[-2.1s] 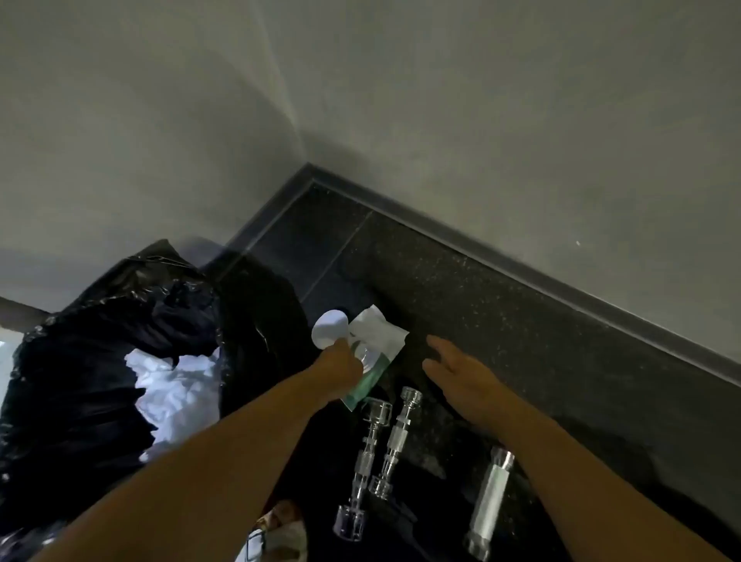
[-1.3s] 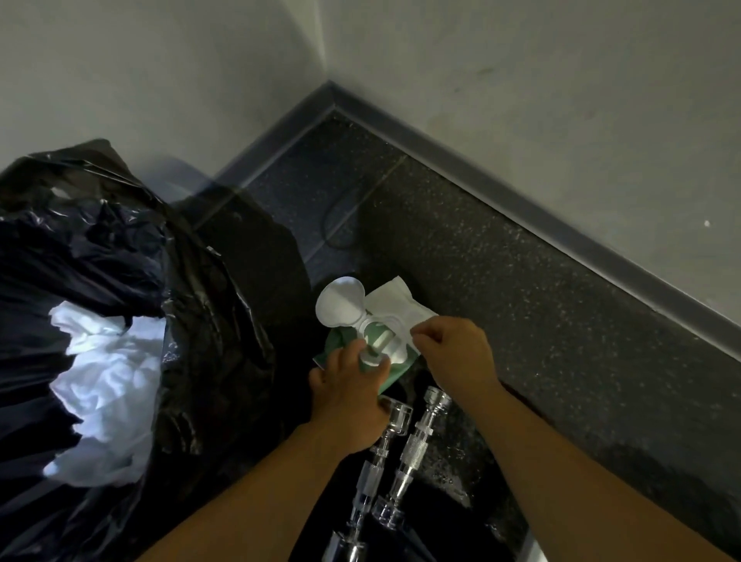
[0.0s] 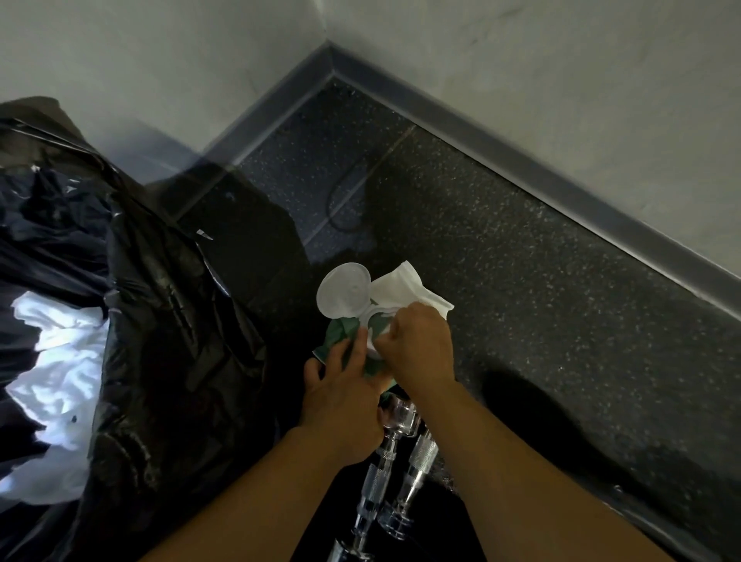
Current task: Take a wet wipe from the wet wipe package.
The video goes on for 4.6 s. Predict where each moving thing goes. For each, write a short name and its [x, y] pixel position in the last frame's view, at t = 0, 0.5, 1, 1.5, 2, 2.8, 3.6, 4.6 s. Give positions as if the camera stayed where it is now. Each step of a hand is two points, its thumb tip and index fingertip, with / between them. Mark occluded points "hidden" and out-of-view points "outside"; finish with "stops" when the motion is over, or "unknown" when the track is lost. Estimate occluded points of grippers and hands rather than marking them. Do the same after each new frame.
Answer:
white wet wipe: hidden hidden [388, 336] [387, 339] [429, 322] hidden hidden hidden
left hand: [386, 400]/[405, 354] [385, 398]/[400, 353] [382, 403]/[403, 350] [384, 400]/[403, 348] [384, 382]/[396, 336] unknown
right hand: [388, 334]/[397, 341] [395, 322]/[402, 331] [381, 340]/[392, 353] [385, 345]/[386, 354] [459, 322]/[461, 332] unknown

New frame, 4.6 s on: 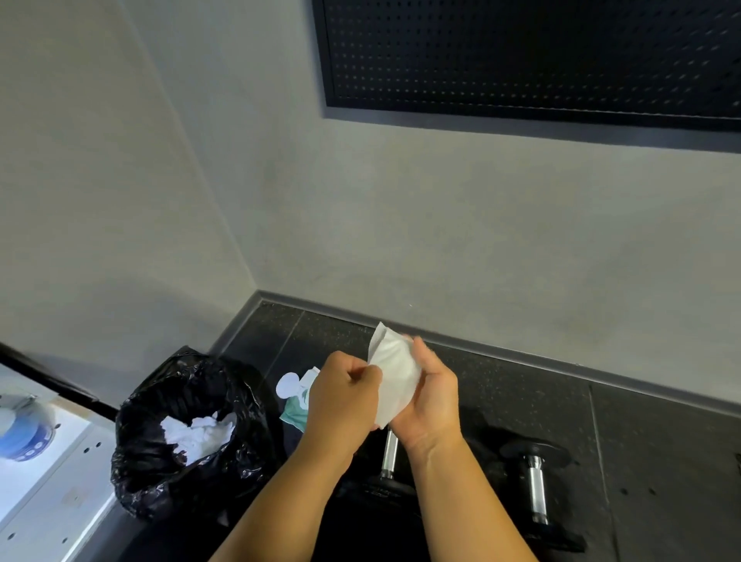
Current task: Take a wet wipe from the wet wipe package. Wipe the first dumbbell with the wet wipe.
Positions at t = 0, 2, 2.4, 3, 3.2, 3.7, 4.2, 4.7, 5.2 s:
white wet wipe: [394, 371] [372, 378] [370, 380] [367, 382] [368, 381] [379, 381] [365, 366] [343, 330] [347, 330]
small chrome dumbbell: [319, 461] [319, 461] [321, 463] [318, 455] [320, 441] [338, 389] [349, 380] [353, 351] [356, 348]
right hand: [409, 338]/[386, 337] [379, 369]/[374, 364] [376, 372]/[372, 368] [373, 373]/[368, 369] [374, 370]/[369, 365] [382, 365]/[378, 361] [367, 346]/[353, 344] [339, 317]/[345, 323] [335, 312]/[344, 317]

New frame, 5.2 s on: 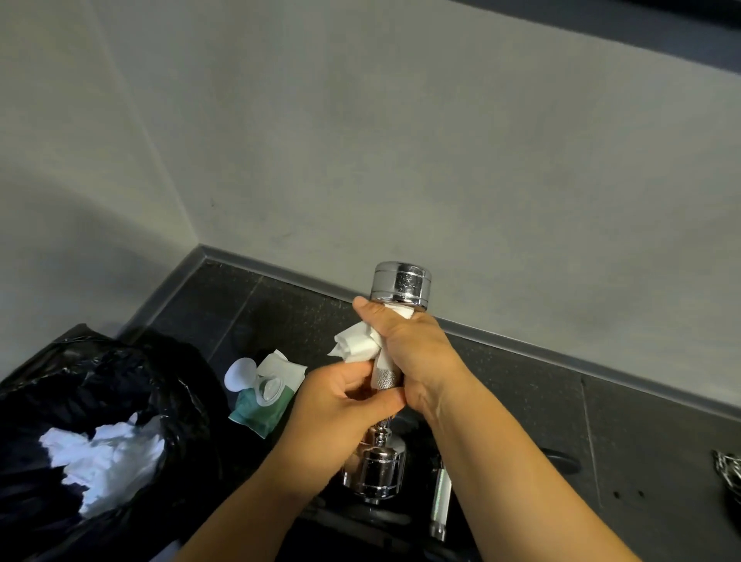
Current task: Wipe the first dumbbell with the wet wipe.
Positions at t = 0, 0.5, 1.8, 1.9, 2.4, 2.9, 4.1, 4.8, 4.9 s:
white wet wipe: [366, 335] [396, 322] [372, 330] [375, 330] [376, 321] [364, 340] [669, 479] outside outside
small chrome dumbbell: [388, 371] [424, 351] [359, 345] [362, 346] [375, 355] [395, 406] hidden hidden hidden
left hand: [408, 389]/[411, 384] [421, 380]/[433, 399] [390, 362]/[399, 391] [389, 353]/[399, 383] [391, 376]/[387, 409] [396, 402]/[380, 447] unknown
right hand: [347, 302]/[361, 312] [379, 273]/[392, 282] [352, 286]/[332, 319] [351, 278]/[333, 309] [360, 279]/[367, 293] [368, 292]/[379, 302] [639, 420]/[612, 448] outside outside

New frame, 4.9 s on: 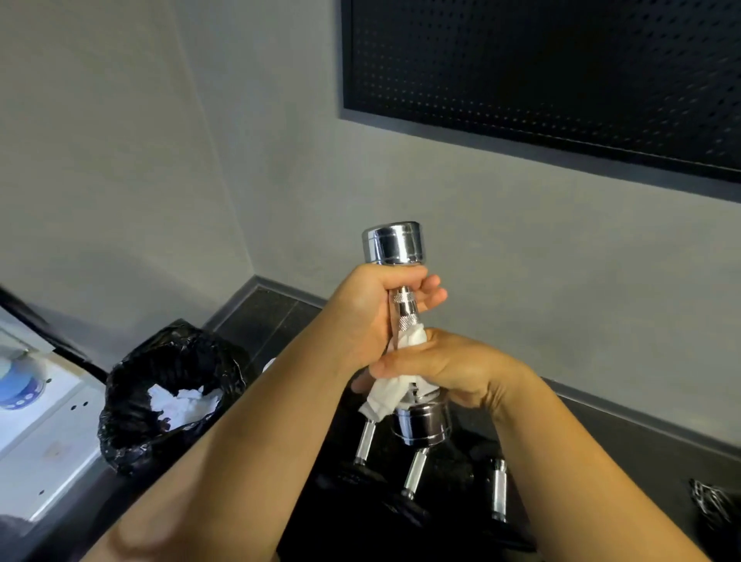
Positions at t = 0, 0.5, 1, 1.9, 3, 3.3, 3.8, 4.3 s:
white wet wipe: [395, 377] [391, 380] [406, 332] [378, 379] [384, 330] [376, 341] [432, 323] [428, 336]
small chrome dumbbell: [408, 333] [396, 320] [390, 318] [370, 331] [318, 317] [324, 325] [348, 323] [356, 318]
left hand: [427, 274]/[424, 268] [406, 260]/[403, 266] [389, 269]/[385, 272] [375, 272]/[361, 290] [292, 275]/[304, 275] [293, 286]/[309, 283] [302, 266]/[320, 299] [323, 248]/[343, 294]
right hand: [371, 381]/[367, 379] [366, 370]/[371, 371] [397, 363]/[411, 367] [362, 373]/[384, 376] [368, 343]/[369, 292] [377, 353]/[371, 291] [414, 299]/[423, 306] [442, 297]/[413, 331]

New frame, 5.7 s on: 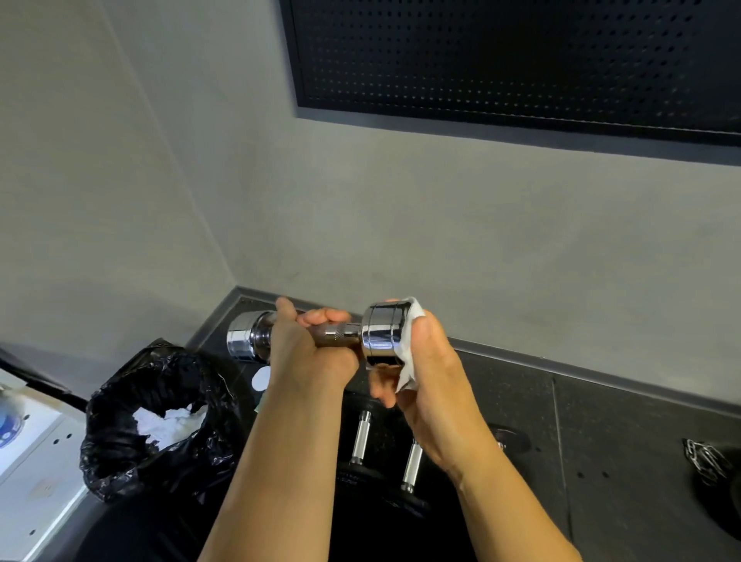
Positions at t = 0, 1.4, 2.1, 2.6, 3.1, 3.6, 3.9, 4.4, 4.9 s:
white wet wipe: [410, 341] [413, 330] [402, 256] [415, 261] [391, 281] [421, 277] [433, 265] [438, 252] [438, 253]
small chrome dumbbell: [322, 335] [324, 338] [381, 363] [378, 379] [369, 368] [380, 374] [383, 373] [378, 341] [379, 358]
left hand: [290, 287]/[308, 309] [322, 289]/[318, 309] [405, 331]/[410, 346] [413, 366]/[412, 362] [397, 345]/[396, 348] [418, 372]/[416, 374] [412, 379]/[402, 399] [402, 321]/[388, 330] [416, 370]/[394, 370]
right hand: [406, 311]/[369, 323] [428, 291]/[382, 319] [359, 260]/[373, 270] [381, 258]/[366, 273] [395, 280]/[388, 277] [395, 282]/[381, 284] [421, 273]/[393, 267] [400, 253]/[415, 254] [415, 258]/[396, 244]

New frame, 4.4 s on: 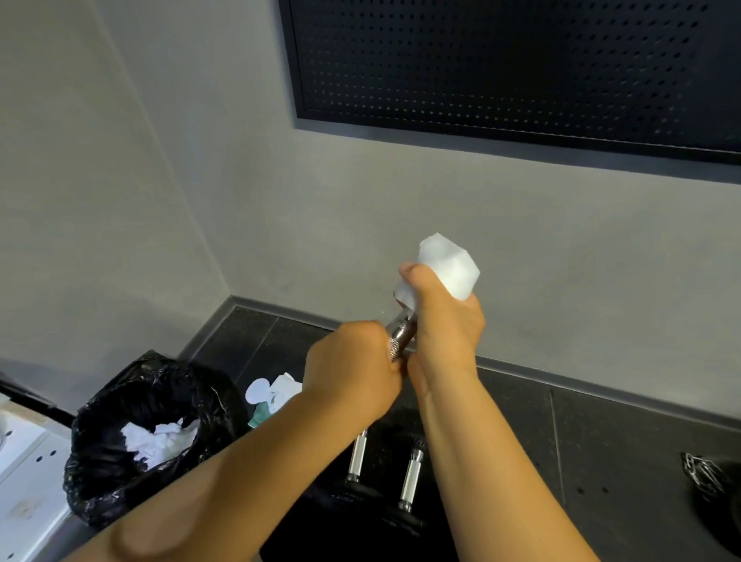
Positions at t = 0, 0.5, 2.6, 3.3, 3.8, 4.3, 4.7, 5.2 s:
white wet wipe: [442, 270] [445, 274] [395, 323] [379, 320] [407, 362] [355, 416] [331, 411] [313, 423]
small chrome dumbbell: [380, 362] [383, 382] [371, 414] [357, 411] [352, 421] [329, 405] [317, 402] [301, 414]
left hand: [405, 341]/[390, 350] [421, 394]/[399, 396] [407, 398]/[389, 400] [391, 397]/[366, 394] [386, 406]/[377, 409] [347, 394]/[356, 392] [322, 402]/[328, 402] [307, 410]/[308, 412]
right hand: [403, 270]/[418, 271] [421, 279]/[401, 263] [380, 293]/[381, 316] [359, 292]/[358, 315] [388, 343]/[384, 350] [345, 380]/[331, 381] [326, 385]/[315, 380] [309, 402]/[300, 397]

